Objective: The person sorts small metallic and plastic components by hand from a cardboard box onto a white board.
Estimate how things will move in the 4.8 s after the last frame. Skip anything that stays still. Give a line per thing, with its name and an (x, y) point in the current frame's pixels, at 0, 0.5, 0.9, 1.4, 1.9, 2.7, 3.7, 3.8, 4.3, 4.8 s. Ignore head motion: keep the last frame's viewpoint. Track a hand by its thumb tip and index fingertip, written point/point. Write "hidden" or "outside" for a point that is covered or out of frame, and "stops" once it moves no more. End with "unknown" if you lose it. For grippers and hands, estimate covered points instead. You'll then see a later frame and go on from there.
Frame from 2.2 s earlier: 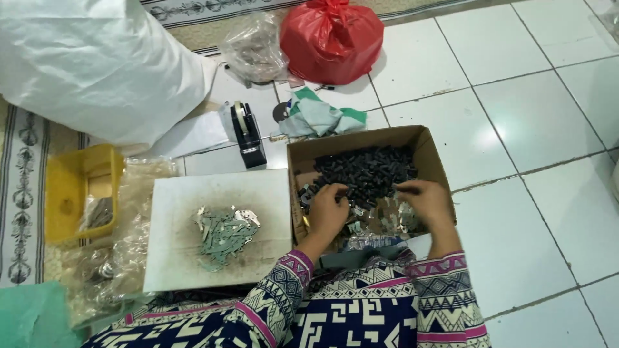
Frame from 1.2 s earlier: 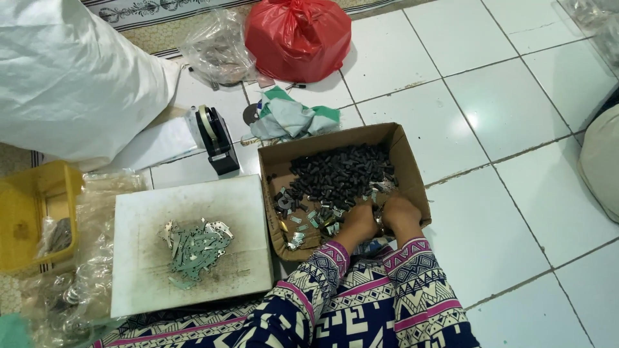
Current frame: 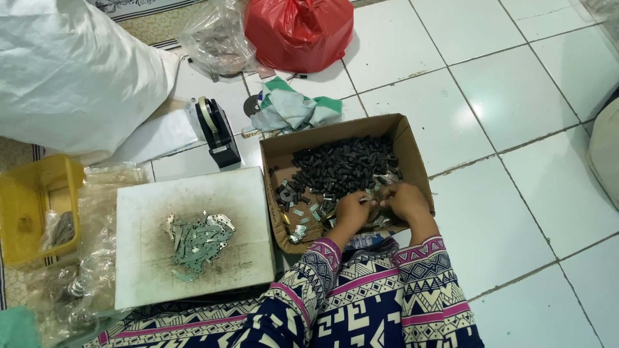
bunch of flat metal pieces: (378, 198) (384, 193) (382, 190) (273, 225) (202, 241) hidden hidden hidden hidden hidden
left hand: (370, 204)/(369, 199) (378, 205)/(374, 196) (373, 198)/(368, 192) (263, 239)/(260, 228) (193, 255)/(189, 248) (194, 259)/(197, 245) (356, 225)/(360, 218) (358, 226)/(359, 219) (360, 224)/(359, 222) (361, 222)/(360, 210)
right hand: (385, 203)/(385, 200) (391, 194)/(393, 189) (387, 191)/(390, 188) (278, 229)/(282, 224) (211, 250)/(219, 245) (313, 217)/(314, 202) (386, 230)/(383, 208) (386, 228)/(382, 208) (382, 224)/(381, 212) (389, 195)/(394, 181)

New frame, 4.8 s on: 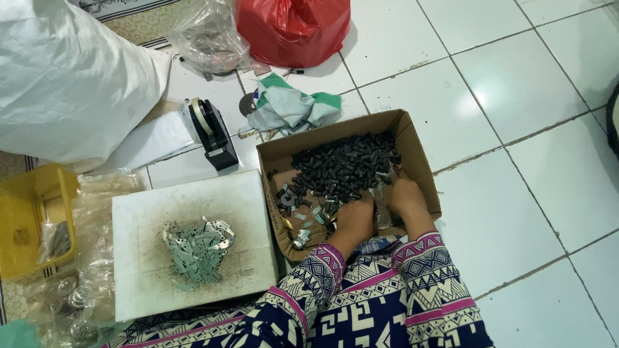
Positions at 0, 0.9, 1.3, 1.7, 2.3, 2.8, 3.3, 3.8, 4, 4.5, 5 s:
bunch of flat metal pieces: (381, 200) (385, 203) (384, 203) (384, 202) (355, 194) (236, 237) (218, 244) (208, 238) (205, 237) hidden hidden
left hand: (368, 222)/(366, 208) (368, 227)/(366, 224) (373, 225)/(372, 220) (375, 210)/(370, 202) (358, 200)/(342, 190) (232, 245)/(221, 229) (217, 246)/(209, 234) (194, 243)/(189, 230) (193, 241)/(190, 230) (203, 241)/(204, 230) (328, 216)/(332, 208)
right hand: (396, 192)/(401, 177) (404, 210)/(404, 212) (396, 226)/(395, 215) (386, 213)/(384, 203) (360, 194)/(365, 189) (242, 240)/(247, 224) (222, 250)/(224, 226) (230, 237)/(217, 215) (227, 242)/(208, 225) (281, 207)/(272, 189) (404, 201)/(402, 189)

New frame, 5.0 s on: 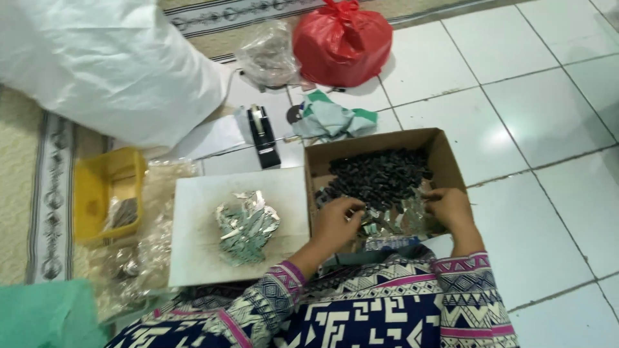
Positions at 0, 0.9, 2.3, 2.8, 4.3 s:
bunch of flat metal pieces: (411, 211) (411, 205) (402, 206) (404, 198) (240, 229)
left hand: (359, 212)/(362, 205) (396, 218)/(395, 216) (397, 214)/(393, 210) (405, 205)/(395, 195) (231, 232)/(229, 224)
right hand: (427, 210)/(425, 200) (427, 203)/(427, 200) (404, 212)/(405, 204) (405, 198)/(406, 191) (251, 234)/(247, 213)

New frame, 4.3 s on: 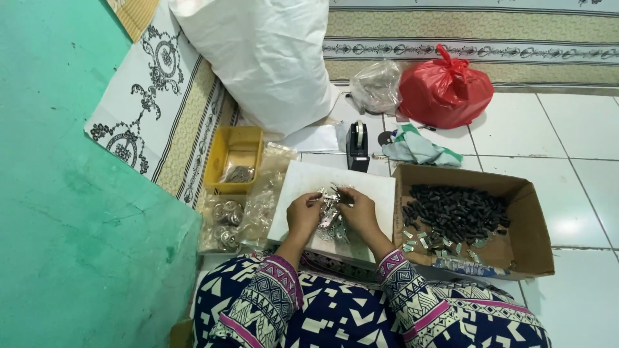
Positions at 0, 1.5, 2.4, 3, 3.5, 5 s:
left hand: (323, 202)/(320, 196) (475, 236)/(475, 231) (467, 237)/(468, 221) (467, 239)/(468, 223) (460, 238)/(465, 229) (456, 234)/(461, 235)
right hand: (339, 209)/(339, 190) (489, 231)/(491, 230) (498, 240)/(495, 244) (494, 236)/(496, 238) (491, 237)/(488, 237) (483, 236)/(481, 240)

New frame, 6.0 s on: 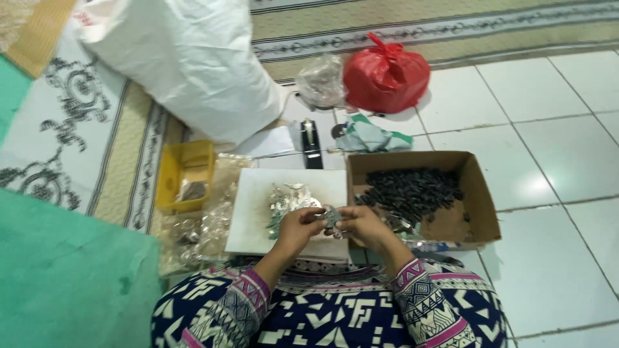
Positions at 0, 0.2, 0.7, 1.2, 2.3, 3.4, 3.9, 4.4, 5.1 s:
bunch of flat metal pieces: (332, 220) (303, 223) (292, 202) hidden hidden hidden hidden hidden hidden
bunch of flat metal pieces: hidden hidden hidden hidden hidden hidden (409, 204) (397, 192) (404, 187)
left hand: (328, 224)/(321, 210) (301, 229)/(292, 218) (287, 211)/(284, 201) (276, 206)/(275, 195) (409, 229)/(413, 226) (412, 221)/(414, 220) (410, 206)/(408, 202) (399, 187)/(393, 187) (401, 184)/(395, 183)
right hand: (337, 226)/(333, 213) (307, 229)/(305, 215) (298, 208)/(296, 193) (324, 197)/(318, 182) (462, 222)/(464, 223) (452, 214)/(453, 217) (450, 214)/(448, 216) (445, 214)/(443, 217) (410, 185)/(412, 176)

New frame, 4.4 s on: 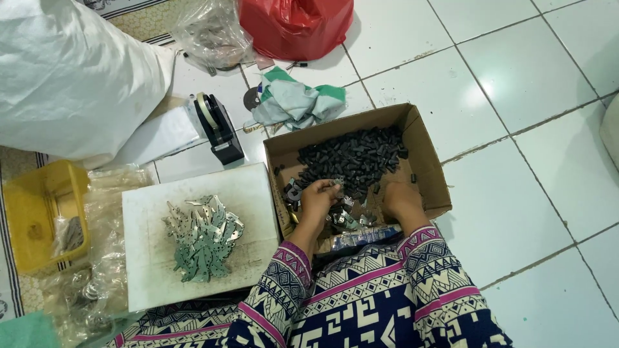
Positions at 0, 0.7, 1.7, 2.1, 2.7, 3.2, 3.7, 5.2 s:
bunch of flat metal pieces: (338, 189) (343, 187) (322, 196) (232, 241) (198, 221) hidden hidden hidden
left hand: (338, 185)/(333, 183) (337, 186)/(332, 181) (316, 206)/(309, 188) (230, 246)/(227, 233) (192, 228)/(194, 221) (288, 212)/(290, 206) (358, 218)/(362, 214) (353, 206)/(355, 203)
right hand: (395, 202)/(393, 204) (348, 185)/(349, 171) (327, 195)/(332, 175) (234, 240)/(236, 217) (207, 229)/(205, 213) (328, 203)/(325, 194) (406, 208)/(405, 202) (411, 175)/(409, 167)

